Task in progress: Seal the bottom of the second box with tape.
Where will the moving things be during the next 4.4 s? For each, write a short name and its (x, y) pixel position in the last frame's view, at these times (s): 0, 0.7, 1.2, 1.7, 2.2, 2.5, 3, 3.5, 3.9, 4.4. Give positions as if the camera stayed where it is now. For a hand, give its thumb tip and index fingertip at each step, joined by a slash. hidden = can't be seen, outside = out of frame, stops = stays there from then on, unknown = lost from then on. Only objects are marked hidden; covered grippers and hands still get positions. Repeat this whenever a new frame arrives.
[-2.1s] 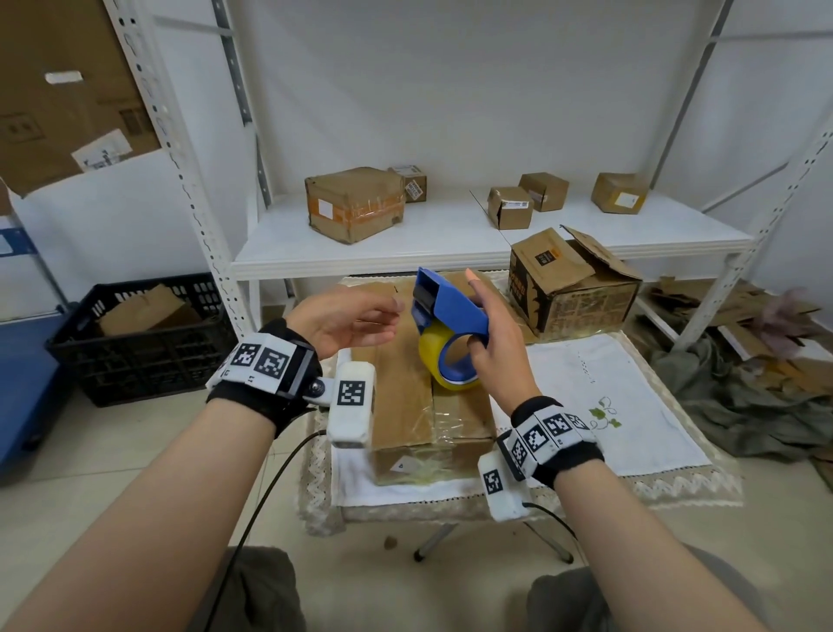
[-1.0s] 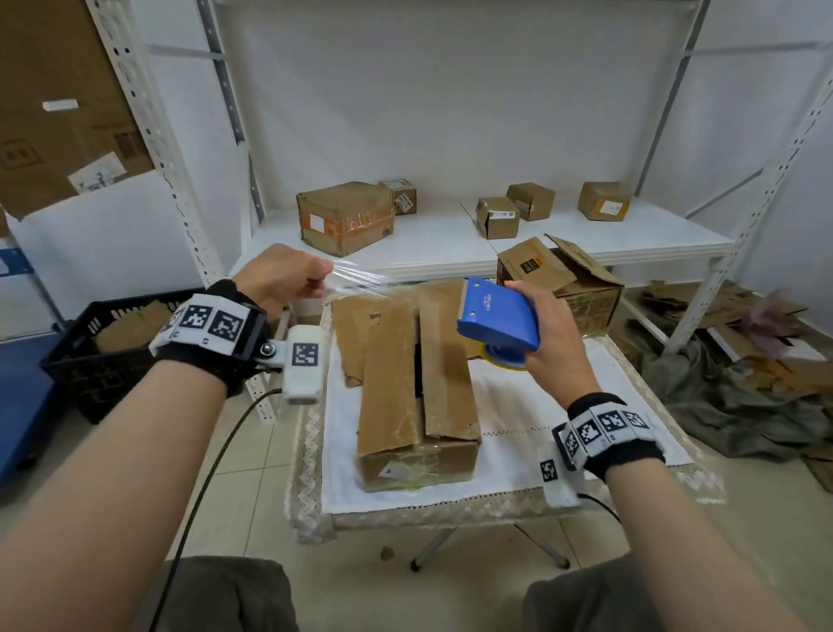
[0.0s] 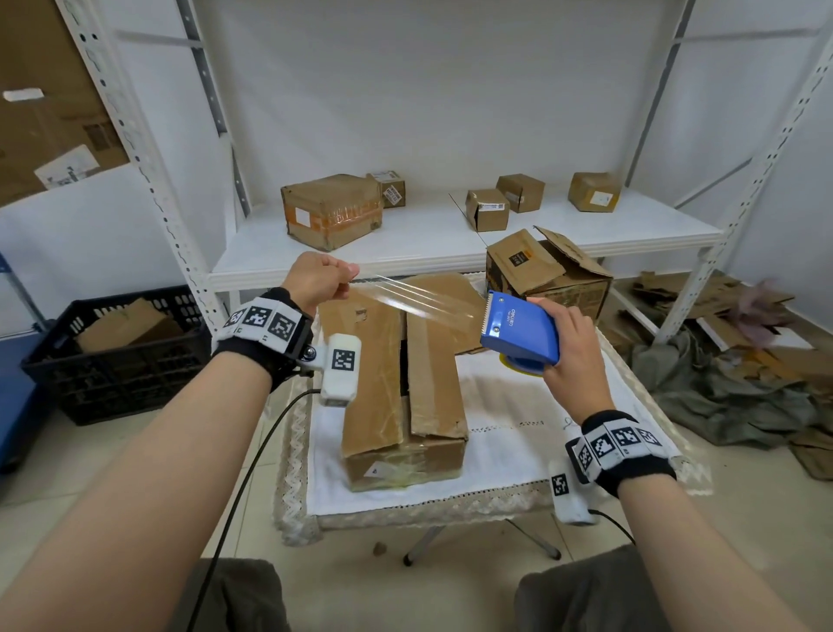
blue tape dispenser with yellow roll: (521, 332) (543, 355) (528, 366) (535, 369) (529, 347) (532, 361) (568, 370) stops
long strip of clear tape: (416, 297) (397, 285) (400, 271) (403, 267) (449, 248) hidden hidden hidden hidden (395, 225)
left hand: (356, 268)/(350, 277) (284, 226)/(286, 235) (296, 188)/(298, 185) (280, 185)/(287, 175) (404, 148)/(398, 146) (438, 118)/(431, 117) (445, 102)/(417, 84) (409, 96)/(380, 77) (387, 69)/(354, 45) (372, 70)/(357, 50)
right hand: (535, 351)/(533, 305) (565, 379)/(560, 337) (519, 390)/(541, 347) (524, 391)/(548, 353) (518, 361)/(549, 339) (513, 353)/(545, 354) (476, 304)/(453, 303) (436, 365)/(433, 332) (451, 350)/(455, 326) (413, 383)/(403, 347)

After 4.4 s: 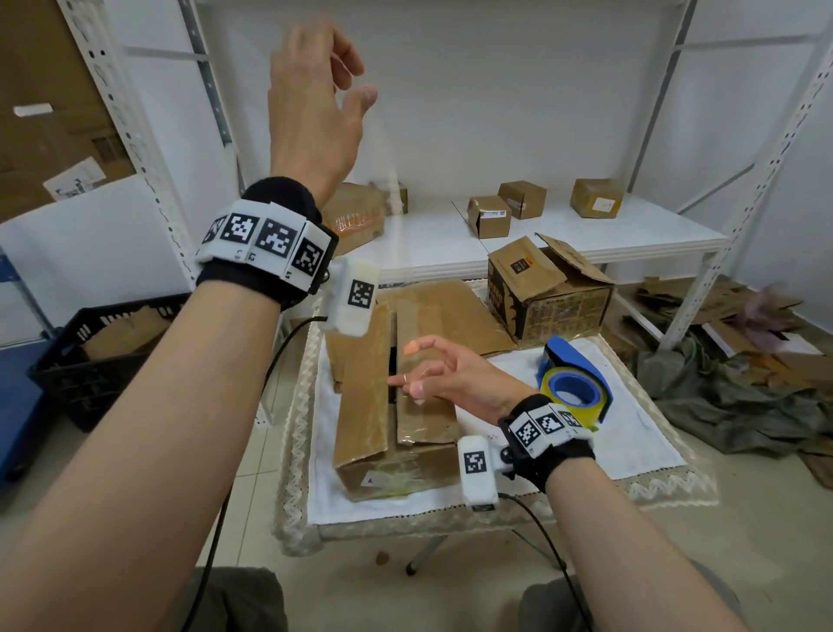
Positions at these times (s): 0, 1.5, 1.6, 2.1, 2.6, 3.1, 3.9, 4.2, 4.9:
long strip of clear tape: (394, 235) (406, 367) (406, 369) (409, 372) (411, 377) (413, 376) (414, 381) stops
left hand: (371, 84)/(356, 65) (404, 288)/(400, 286) (407, 292)/(402, 290) (410, 300)/(406, 297) (406, 312)/(403, 308) (402, 310)/(403, 303) (407, 313)/(415, 312) (400, 310)/(410, 310) (382, 351)/(407, 322)
right hand: (413, 392)/(403, 356) (399, 409)/(426, 348) (400, 411)/(424, 351) (401, 414)/(418, 355) (400, 410)/(419, 357) (403, 397)/(423, 355) (402, 392)/(430, 351) (397, 388)/(432, 343) (390, 423)/(429, 373)

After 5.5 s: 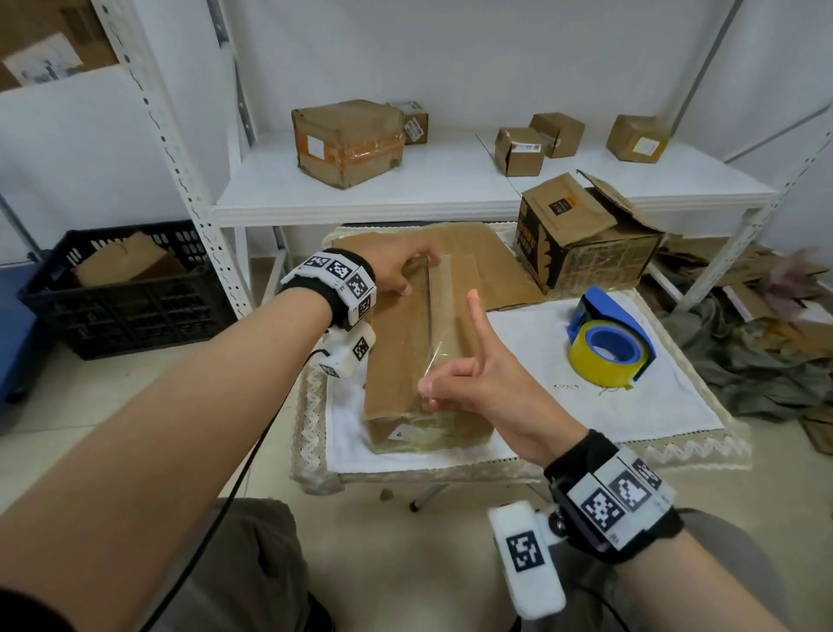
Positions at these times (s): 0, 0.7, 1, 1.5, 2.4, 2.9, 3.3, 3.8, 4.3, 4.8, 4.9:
left hand: (408, 292)/(434, 259) (405, 285)/(431, 259) (431, 270)/(431, 267) (432, 286)/(427, 280) (429, 312)/(434, 285) (426, 313)/(435, 315) (422, 325)/(427, 320) (425, 347)/(439, 333) stops
right hand: (420, 391)/(472, 295) (429, 413)/(457, 314) (427, 412)/(453, 317) (430, 409)/(458, 317) (434, 405)/(462, 319) (435, 404)/(460, 322) (438, 398)/(477, 321) (437, 395)/(482, 325) (436, 386)/(472, 325) (433, 402)/(463, 326) (434, 402)/(462, 324)

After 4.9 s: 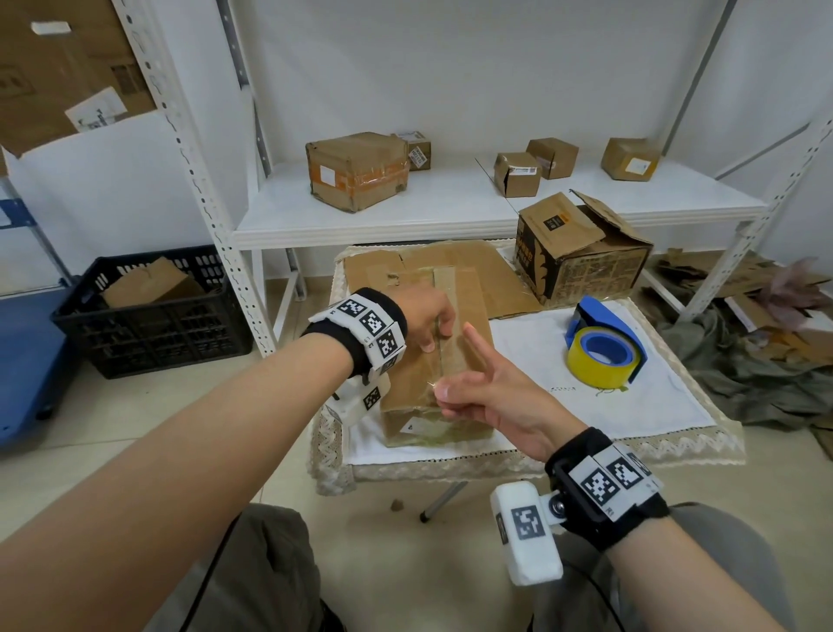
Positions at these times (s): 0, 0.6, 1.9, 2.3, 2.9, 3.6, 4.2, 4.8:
left hand: (429, 347)/(443, 333) (429, 346)/(442, 334) (442, 386)/(439, 339) (441, 396)/(442, 342) (439, 400)/(440, 344) (431, 420)/(442, 348) (455, 420)/(441, 356) (426, 343)/(435, 298)
right hand: (437, 396)/(463, 329) (437, 397)/(465, 335) (436, 421)/(459, 346) (438, 417)/(461, 355) (436, 413)/(460, 343) (439, 420)/(440, 370) (448, 401)/(452, 346) (434, 366)/(453, 282)

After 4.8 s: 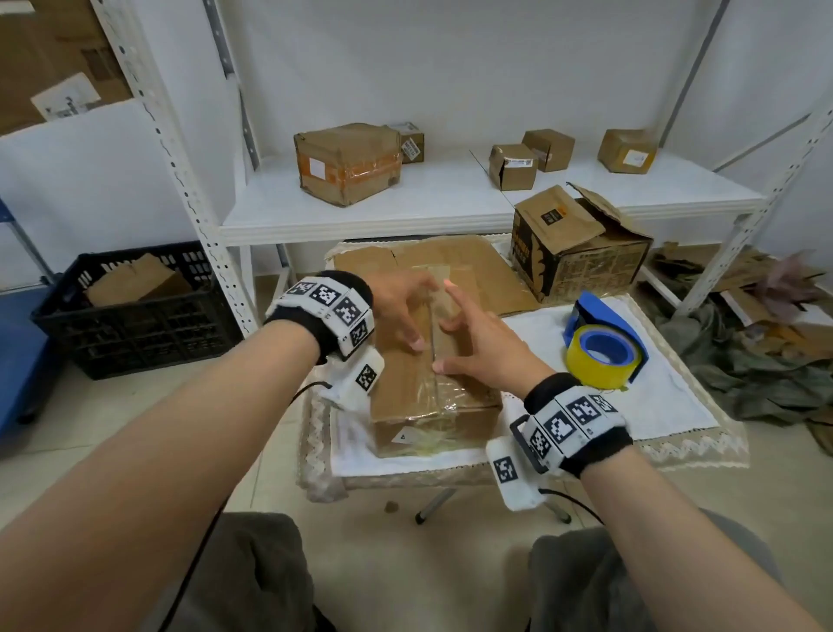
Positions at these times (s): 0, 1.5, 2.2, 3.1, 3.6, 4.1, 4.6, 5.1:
blue tape dispenser with yellow roll: (604, 344) (604, 344) (604, 344) (596, 339) (625, 301) (597, 252) (594, 251) (605, 235)
long brown cardboard box: (433, 362) (437, 297) (456, 302) stops
long strip of clear tape: (442, 354) (439, 298) hidden hidden hidden hidden hidden hidden
left hand: (419, 344)/(429, 296) (409, 299)/(404, 306) (435, 339)/(394, 263) (486, 234)/(477, 217) (489, 235)/(480, 218) (511, 221)/(490, 236) (552, 232)/(538, 247) (493, 177)/(484, 194)
right hand: (428, 368)/(448, 280) (481, 310)/(493, 290) (473, 345)/(504, 278) (608, 352)/(631, 327) (616, 326)/(645, 318) (602, 278)/(632, 238) (597, 271)/(637, 232) (627, 258)/(648, 207)

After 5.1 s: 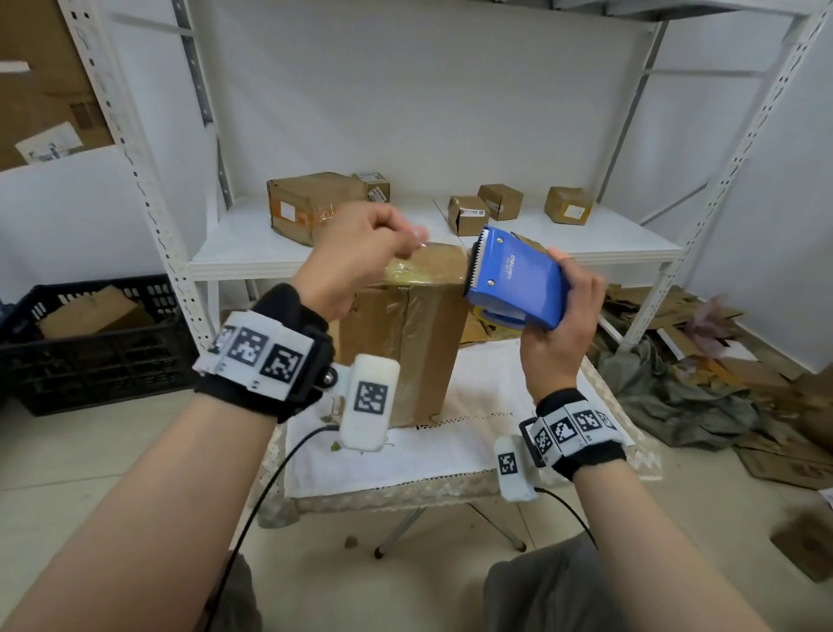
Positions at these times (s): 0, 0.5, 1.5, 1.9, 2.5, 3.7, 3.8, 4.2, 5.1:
blue tape dispenser with yellow roll: (514, 280) (531, 297) (555, 332) (521, 310) (545, 332) (528, 383) stops
short strip of clear tape: (446, 258) (440, 248) (530, 264) (498, 270) (487, 255) (517, 258) (515, 257) (493, 262) (423, 288)
left hand: (423, 233)/(415, 246) (394, 202)/(391, 214) (542, 227)/(530, 230) (500, 250)/(500, 252) (465, 182)/(459, 189) (535, 224)/(513, 218) (529, 222)/(508, 216) (471, 210)/(458, 213) (367, 287)/(351, 276)
right hand: (535, 298)/(550, 258) (562, 324)/(572, 273) (538, 353)/(580, 326) (512, 331)/(549, 308) (526, 354)/(563, 320) (554, 314)/(541, 316) (585, 292)/(532, 294) (523, 303)/(535, 275) (485, 290)/(507, 240)

